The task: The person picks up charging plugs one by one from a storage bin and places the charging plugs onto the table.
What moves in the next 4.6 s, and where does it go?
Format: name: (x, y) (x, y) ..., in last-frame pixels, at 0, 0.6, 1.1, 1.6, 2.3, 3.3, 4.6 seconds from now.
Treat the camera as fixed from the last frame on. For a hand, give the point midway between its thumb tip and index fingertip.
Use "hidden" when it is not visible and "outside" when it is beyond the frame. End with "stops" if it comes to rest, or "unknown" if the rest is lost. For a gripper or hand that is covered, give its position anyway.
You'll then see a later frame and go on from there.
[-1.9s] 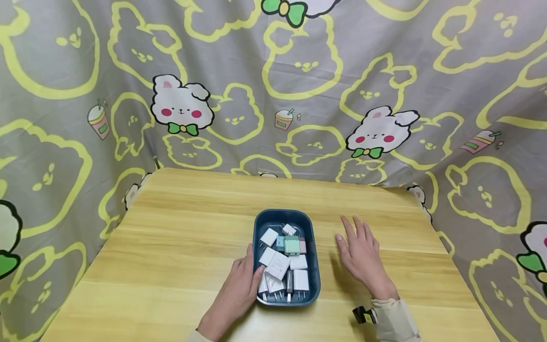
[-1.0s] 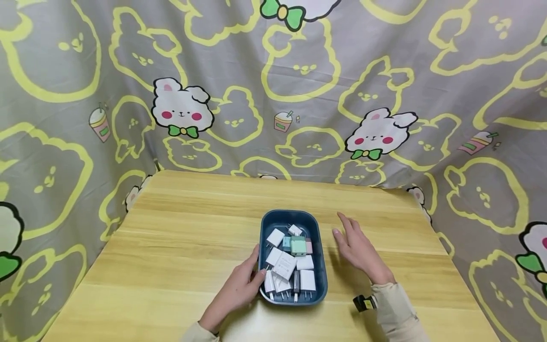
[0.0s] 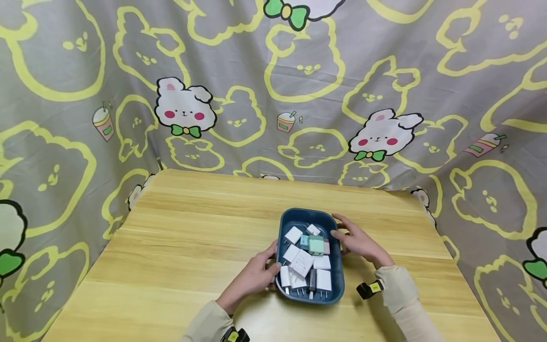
dark blue storage bin: (310, 256) (323, 250) (331, 241) (336, 232) (341, 225) stops
large white charging plug: (302, 263) (302, 263) (302, 263) (302, 263) (302, 263) (302, 263) (336, 225)
left hand: (280, 253) (295, 247) (303, 239) (309, 230) (315, 223) (318, 221) (340, 229)
right hand: (333, 223) (343, 221) (349, 213) (354, 206) (360, 204) (366, 216) (366, 217)

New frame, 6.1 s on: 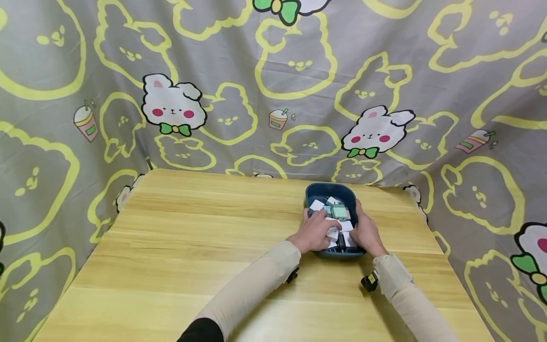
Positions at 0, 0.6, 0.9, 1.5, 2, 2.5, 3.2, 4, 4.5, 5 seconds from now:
large white charging plug: (332, 230) (333, 228) (331, 221) (316, 202) (306, 193) (297, 187) (286, 190) (282, 195) stops
left hand: (336, 235) (338, 233) (338, 227) (323, 207) (310, 194) (299, 188) (288, 191) (283, 197) stops

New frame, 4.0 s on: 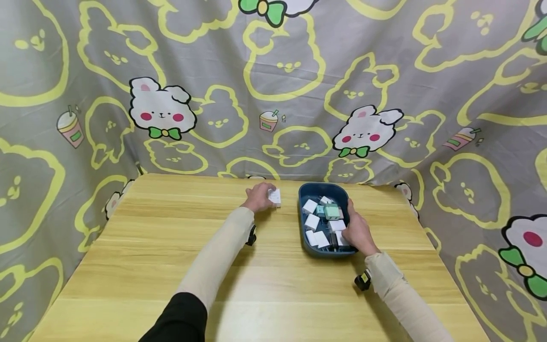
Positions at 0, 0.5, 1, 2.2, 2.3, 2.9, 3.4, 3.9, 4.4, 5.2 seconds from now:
left hand: (276, 198) (277, 200) (276, 200) (318, 195) (321, 198) (321, 215) (318, 225) stops

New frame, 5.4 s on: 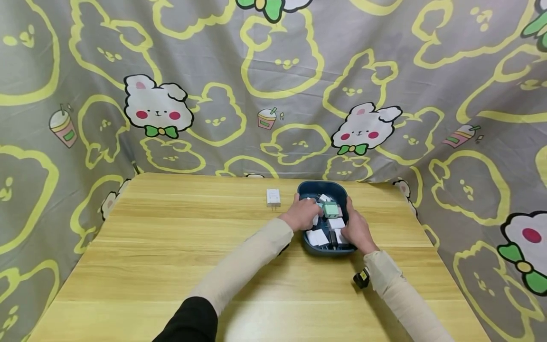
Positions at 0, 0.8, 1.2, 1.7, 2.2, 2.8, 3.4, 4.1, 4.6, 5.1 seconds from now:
small white charging plug: (315, 219) (318, 205) (308, 196) (290, 187) (272, 185) (257, 189) (253, 195) stops
left hand: (318, 220) (321, 207) (312, 198) (293, 190) (276, 186) (260, 191) (254, 197) stops

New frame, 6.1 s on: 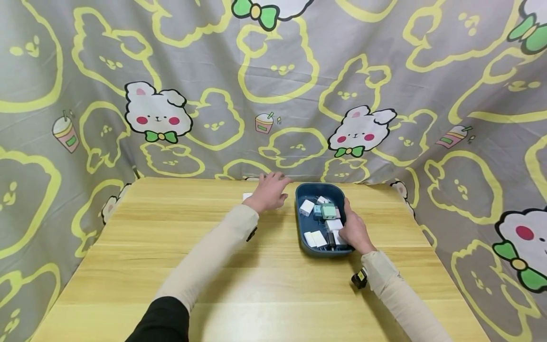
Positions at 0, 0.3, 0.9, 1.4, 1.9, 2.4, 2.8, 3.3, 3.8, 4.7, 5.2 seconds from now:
mint green charging plug: (328, 211) (328, 211) (328, 211) (328, 211) (334, 209) (334, 208) (334, 209) hidden hidden (306, 196) (288, 195)
left hand: (291, 188) (307, 192) (329, 203) (339, 214) (336, 219) (335, 221) (335, 218) (332, 214) (328, 212) (310, 196) (292, 193)

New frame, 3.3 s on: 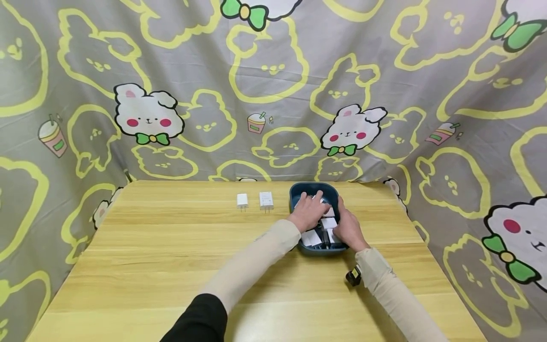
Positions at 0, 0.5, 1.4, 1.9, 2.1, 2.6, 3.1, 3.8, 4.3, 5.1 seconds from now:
mint green charging plug: hidden hidden (299, 195) (281, 195) (271, 196) (243, 195) (228, 195) (219, 200) (219, 201) (221, 204)
left hand: (326, 213) (321, 211) (303, 195) (286, 193) (275, 192) (245, 192) (229, 191) (219, 195) (219, 196) (224, 179)

